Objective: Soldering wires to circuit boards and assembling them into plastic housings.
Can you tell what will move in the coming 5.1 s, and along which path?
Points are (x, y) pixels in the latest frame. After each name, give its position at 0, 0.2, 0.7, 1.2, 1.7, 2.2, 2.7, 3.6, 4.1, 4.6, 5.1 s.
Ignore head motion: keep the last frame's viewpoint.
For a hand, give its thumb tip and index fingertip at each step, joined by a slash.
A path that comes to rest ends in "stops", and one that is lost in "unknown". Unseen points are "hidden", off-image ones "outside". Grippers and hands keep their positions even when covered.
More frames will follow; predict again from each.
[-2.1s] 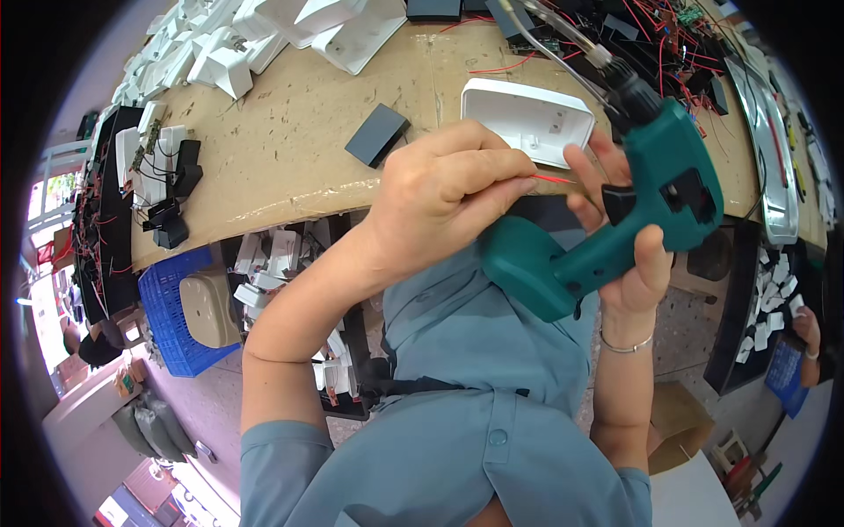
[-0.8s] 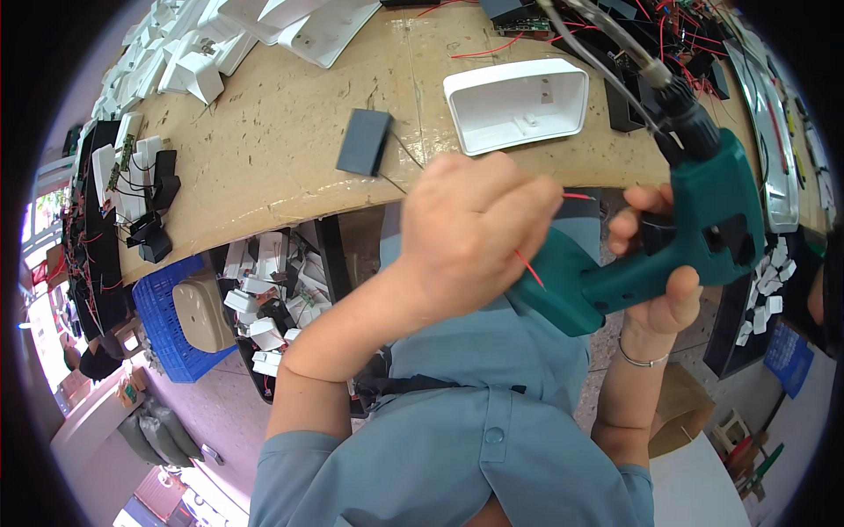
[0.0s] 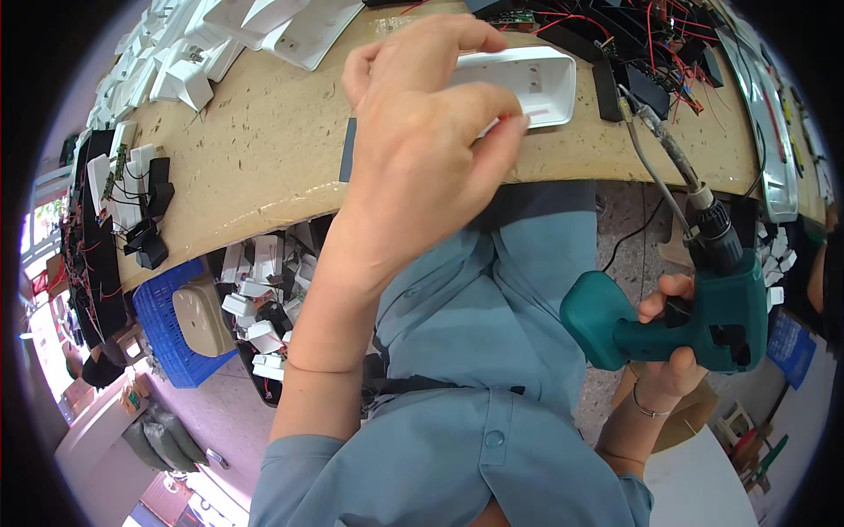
green soldering gun: (712, 323) (705, 326) (708, 326) (707, 326) (693, 320) (676, 280) (671, 267) (674, 264) (671, 265) (671, 267) (694, 318)
black box with wired circuit board: (348, 150) (351, 150) (362, 149) stops
left hand: (511, 112)/(510, 103) (514, 110)/(511, 100) (506, 187)/(520, 172) (533, 163)/(547, 142) (515, 112)/(510, 104) (523, 108)/(520, 92) (520, 111)/(516, 93) stops
right hand: (683, 366)/(694, 264) (671, 373)/(685, 276) (678, 366)/(691, 274) (676, 369)/(689, 277) (651, 375)/(663, 288) (634, 329)/(656, 258) (620, 314)/(646, 251) (610, 319)/(641, 267) (608, 320)/(647, 252) (606, 322)/(644, 254) (641, 364)/(676, 282)

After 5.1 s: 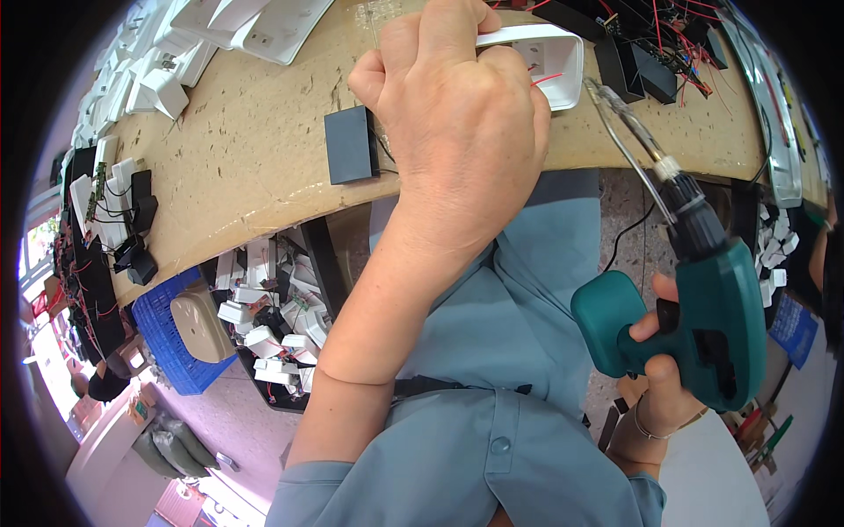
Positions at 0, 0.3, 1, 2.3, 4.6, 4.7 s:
green soldering gun: (709, 316) (729, 337) hidden (694, 262) (692, 252) (692, 252)
white plastic housing: (521, 63) (511, 63) (499, 61) (520, 62) stops
left hand: (524, 93)/(515, 80) (535, 75)/(533, 58) (513, 116)/(535, 105) (502, 65)/(498, 73) (493, 77)/(493, 77) (494, 78)/(494, 78)
right hand: (656, 367)/(688, 275) (675, 384)/(705, 289) unknown

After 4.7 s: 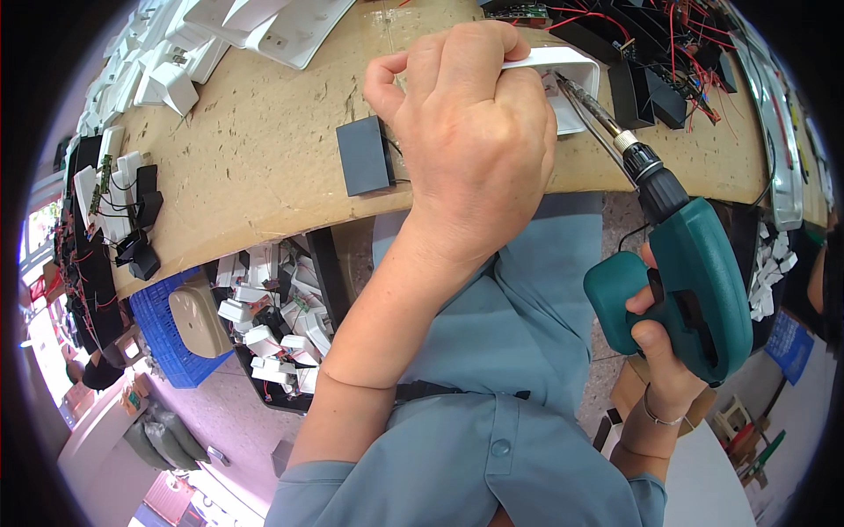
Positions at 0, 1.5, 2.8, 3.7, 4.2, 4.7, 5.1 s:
green soldering gun: (690, 277) (728, 340) (732, 317) (738, 341) (750, 352) (749, 333) (727, 251)
white plastic housing: (541, 87) (250, 30) hidden hidden hidden hidden hidden
black box with wired circuit board: (364, 155) (288, 166) hidden hidden hidden hidden hidden
left hand: (512, 100)/(513, 101) (227, 77)/(233, 71) (103, 109)/(95, 99) (435, 137)/(468, 125) unknown
right hand: (632, 325)/(672, 250) (689, 373)/(723, 292) (697, 356)/(732, 272) (701, 374)/(736, 291) (716, 381)/(746, 301) (715, 364)/(746, 279) (700, 311)/(698, 199)

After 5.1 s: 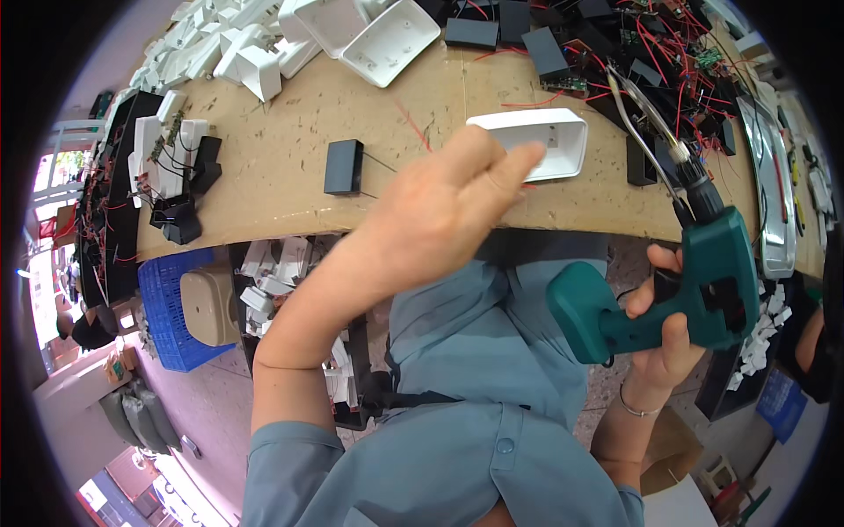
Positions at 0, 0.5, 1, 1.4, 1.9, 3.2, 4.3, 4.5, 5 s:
green soldering gun: (705, 279) (694, 268) (701, 334) (667, 348) (652, 330) (653, 304) (655, 310) (656, 306) (661, 329)
black box with wired circuit board: (344, 167) (367, 175) (366, 183) (373, 176) stops
left hand: (497, 191)/(538, 152) (522, 206)/(546, 194) (536, 220)/(546, 209) (523, 160)/(519, 161) (514, 157)/(512, 155) (514, 165)/(504, 162) (512, 164)/(506, 163) (510, 163)/(504, 161) (530, 162)/(522, 158)
right hand: (681, 323)/(685, 241) (670, 311)/(668, 232) (673, 366)/(690, 290) (619, 382)/(653, 313) (599, 364)/(634, 300) (601, 342)/(629, 299) (599, 347)/(644, 283) (599, 343)/(643, 285) (610, 365)/(656, 295)

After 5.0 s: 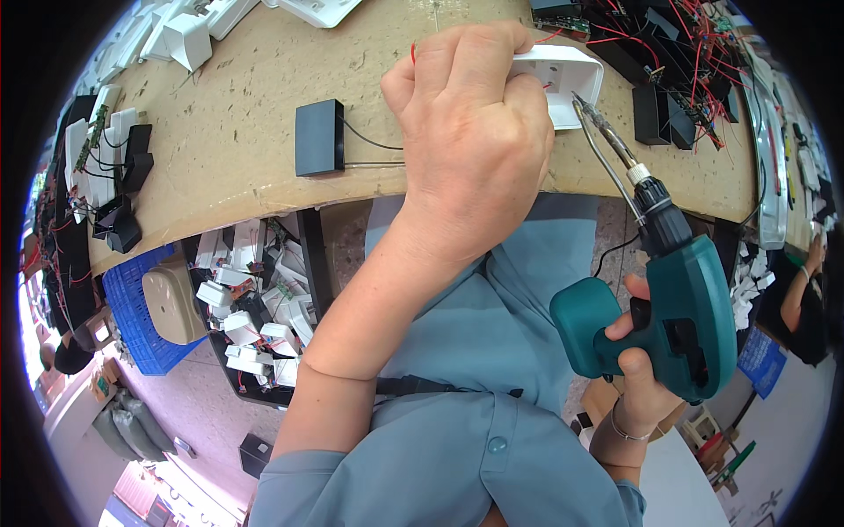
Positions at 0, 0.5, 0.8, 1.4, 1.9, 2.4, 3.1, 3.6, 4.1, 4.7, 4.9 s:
green soldering gun: (679, 314) (693, 335) (693, 336) (691, 333) (669, 308) (695, 340) (673, 309) (671, 273) (673, 266) (674, 271) (677, 273)
white plastic housing: (545, 84) (524, 93) (524, 93) (524, 93) (550, 84) (549, 87) (546, 79) (549, 78) stops
black box with wired circuit board: (319, 137) (298, 116) (305, 140) (329, 134) (326, 135) (347, 131) stops
left hand: (528, 111)/(520, 105) (444, 151)/(435, 114) (460, 117)/(455, 89) (523, 124)/(540, 111) (524, 94)/(515, 100) (566, 183)/(567, 171) (533, 77)/(530, 80) unknown
right hand: (627, 356)/(669, 272) (650, 368)/(684, 284) (648, 367)/(685, 284) (646, 371)/(673, 287) (618, 349)/(643, 273) (643, 370)/(667, 291) (621, 342)/(642, 278) (623, 310)/(642, 249) (622, 306)/(643, 251) (622, 310)/(649, 245) (620, 313)/(649, 246)

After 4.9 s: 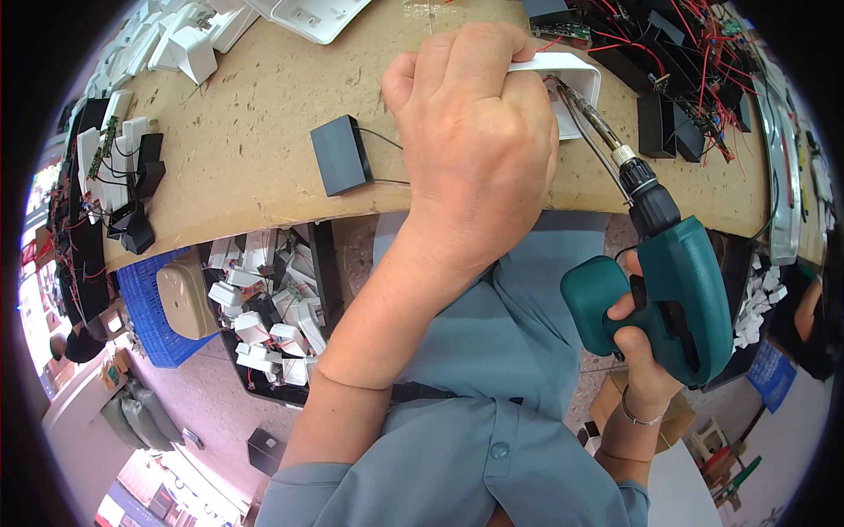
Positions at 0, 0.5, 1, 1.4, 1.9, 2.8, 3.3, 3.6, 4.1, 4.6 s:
green soldering gun: (678, 292) (675, 292) (677, 292) (674, 301) (669, 291) (689, 343) (716, 345) (714, 330) (716, 329) (710, 301)
white plastic housing: (543, 90) (544, 90) (542, 90) (540, 90) (542, 91) (541, 90) (449, 30) (49, 208) (505, 84) (331, 83)
black box with wired circuit board: (340, 155) (342, 155) (341, 156) (340, 157) (341, 157) (337, 160) (322, 144) (182, 209) (303, 144) (225, 159)
left hand: (513, 97)/(514, 89) (511, 98)/(511, 91) (509, 99)/(509, 92) (509, 98)/(510, 96) (513, 99)/(511, 98) (526, 110)/(510, 97) (471, 76)/(438, 43) (49, 211)/(55, 191) (513, 140)/(495, 105) (335, 127)/(318, 106)
right hand: (616, 332)/(651, 262) (612, 331)/(646, 268) (616, 331)/(646, 273) (609, 339)/(651, 266) (605, 331)/(648, 261) (628, 373)/(670, 292) (671, 374)/(707, 301) (674, 354)/(709, 282) (680, 364)/(705, 272) (683, 347)/(695, 253)

